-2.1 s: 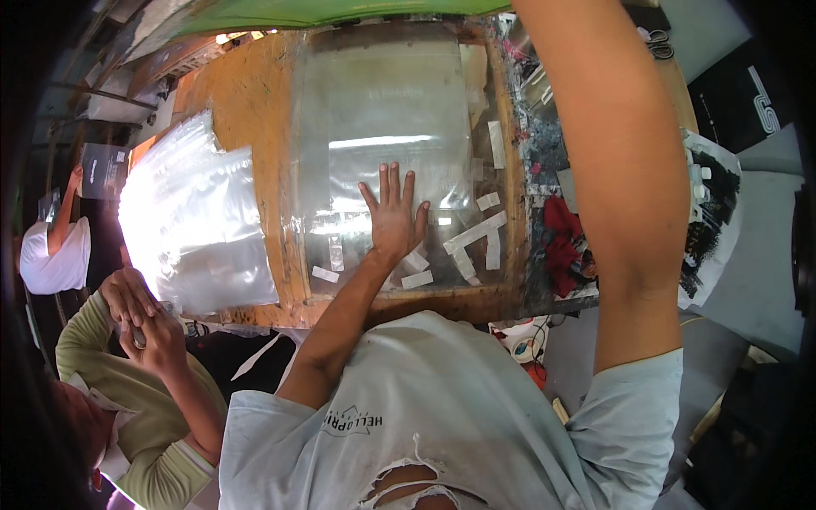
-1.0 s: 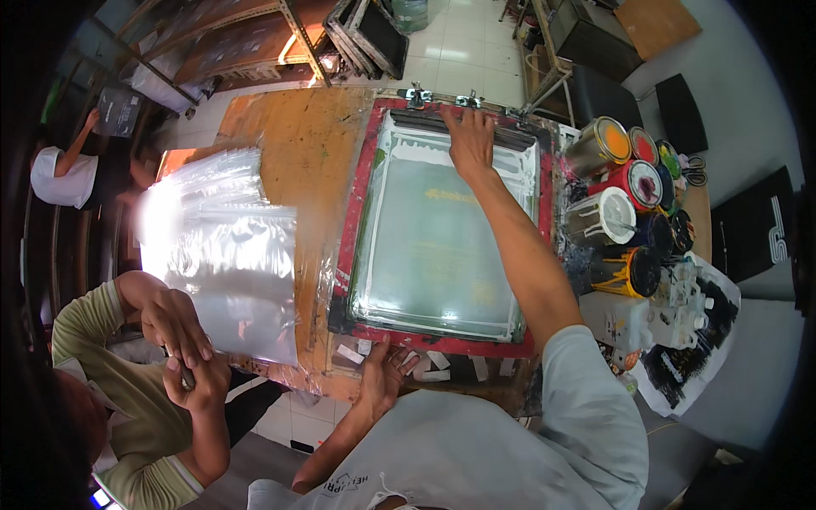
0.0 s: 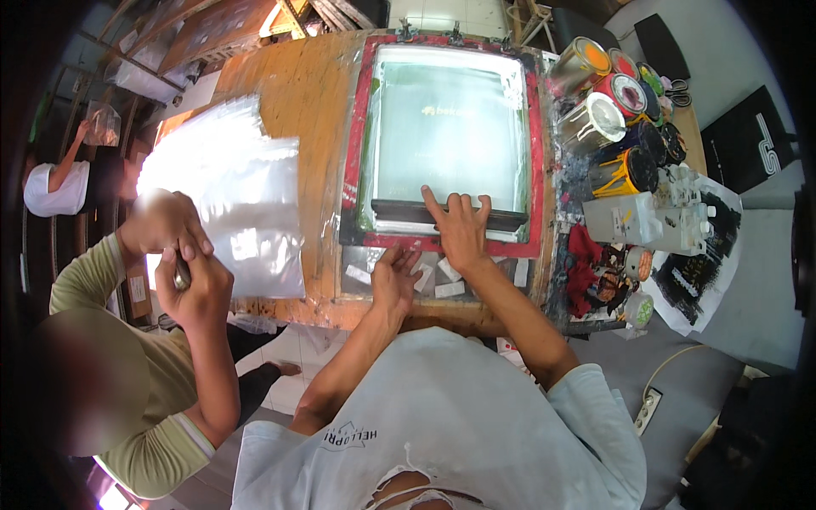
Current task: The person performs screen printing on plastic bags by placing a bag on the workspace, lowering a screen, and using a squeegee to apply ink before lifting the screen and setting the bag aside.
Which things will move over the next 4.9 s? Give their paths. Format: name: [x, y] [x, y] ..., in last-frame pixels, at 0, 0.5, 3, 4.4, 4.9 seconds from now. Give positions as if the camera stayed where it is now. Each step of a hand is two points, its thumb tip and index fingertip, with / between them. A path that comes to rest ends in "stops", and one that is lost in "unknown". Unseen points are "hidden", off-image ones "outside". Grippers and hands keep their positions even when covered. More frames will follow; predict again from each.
red-framed printing screen: [446, 143] [441, 142] [436, 4] hidden hidden
black squeegee: [449, 215] [449, 96] hidden hidden hidden
left hand: [394, 244]/[404, 243] [395, 246]/[403, 252] [318, 86]/[314, 86] [479, 184]/[469, 150] [461, 218]/[449, 188]
right hand: [444, 217]/[427, 188] [441, 102]/[429, 74] outside unknown

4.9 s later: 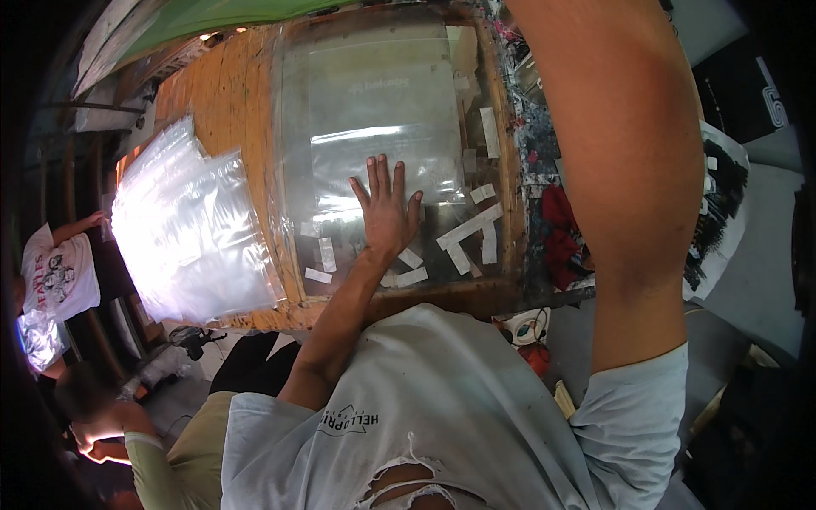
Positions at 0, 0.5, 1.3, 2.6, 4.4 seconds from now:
red-framed printing screen: hidden [286, 14] [384, 115] [377, 124] outside
black squeegee: hidden hidden [395, 185] [377, 30] hidden
clear plastic bag: [370, 127] [369, 124] hidden hidden [350, 113]
left hand: [418, 195]/[398, 164] [420, 193]/[401, 164] [346, 229]/[358, 229] [350, 246]/[358, 250] [256, 80]/[254, 79]

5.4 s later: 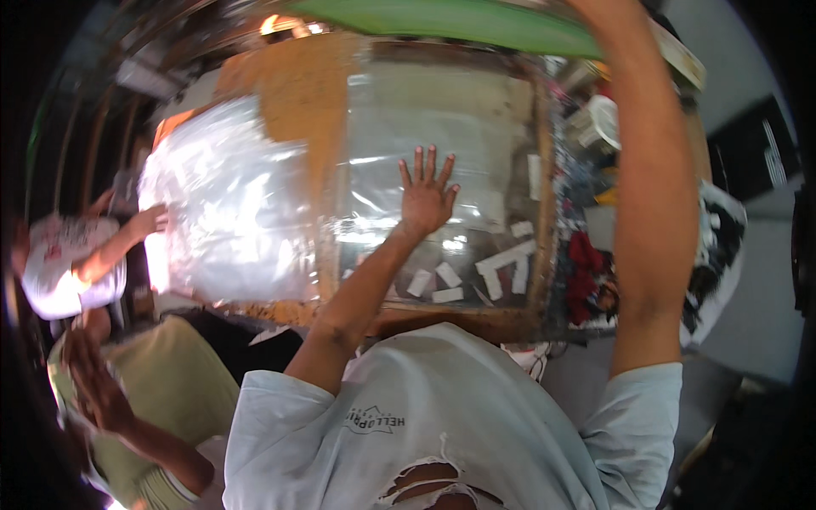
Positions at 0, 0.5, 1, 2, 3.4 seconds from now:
red-framed printing screen: [446, 18] [437, 23] [428, 30] [446, 146] [440, 150]
black squeegee: hidden hidden hidden [448, 211] [461, 66]
left hand: [456, 187]/[450, 154] [464, 206]/[451, 173] [459, 224]/[449, 192] [392, 243]/[401, 246] [396, 256]/[397, 258]

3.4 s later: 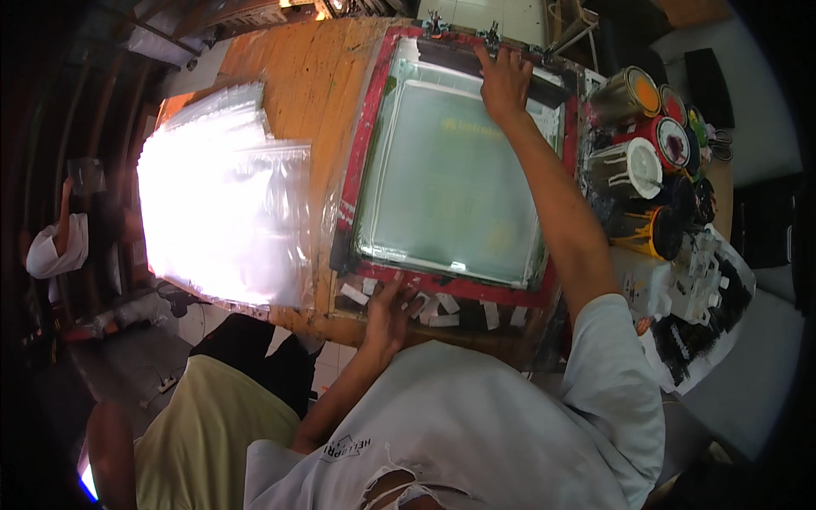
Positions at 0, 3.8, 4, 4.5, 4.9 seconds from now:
red-framed printing screen: [456, 166] hidden hidden hidden [479, 177]
black squeegee: [491, 71] hidden hidden hidden [463, 253]
left hand: [397, 277]/[398, 276] [466, 247]/[458, 214] [465, 247]/[456, 215] [467, 245]/[456, 212] [390, 282]/[401, 277]

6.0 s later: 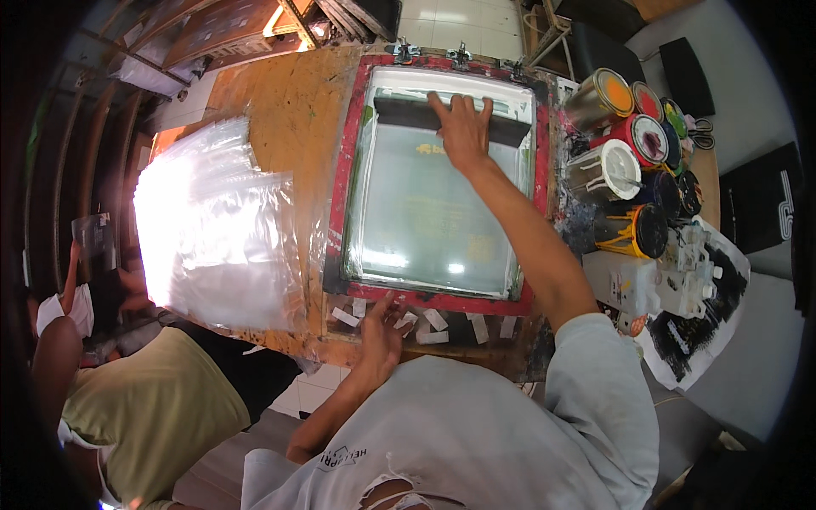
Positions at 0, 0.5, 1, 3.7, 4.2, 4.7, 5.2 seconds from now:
red-framed printing screen: [440, 181] [440, 182] [441, 186] hidden hidden [424, 91] [447, 192]
black squeegee: [453, 121] [457, 84] [434, 259] hidden hidden hidden [432, 268]
left hand: [385, 294]/[392, 300] [387, 299]/[389, 296] [374, 297]/[382, 294] [474, 230]/[468, 190] [452, 265]/[446, 232] [450, 262]/[444, 232] [367, 293]/[379, 289]
right hand: [449, 121]/[432, 96] [456, 81]/[439, 58] [428, 265]/[408, 231] unknown

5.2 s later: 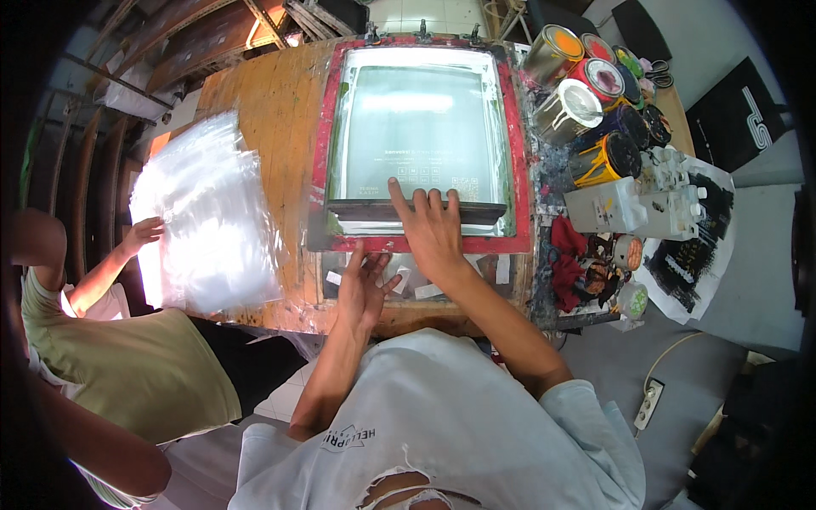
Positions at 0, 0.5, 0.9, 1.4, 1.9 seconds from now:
black squeegee: [416, 210] [420, 218] [416, 145] [421, 77] [416, 207]
left hand: [357, 245]/[369, 244] [364, 248]/[372, 246] [366, 252]/[372, 252] [364, 255]/[369, 258] [337, 236]/[355, 235]
right hand: [412, 215]/[398, 178] [421, 218]/[402, 193] [415, 146]/[397, 128] [415, 89]/[403, 57] [404, 213]/[386, 175]

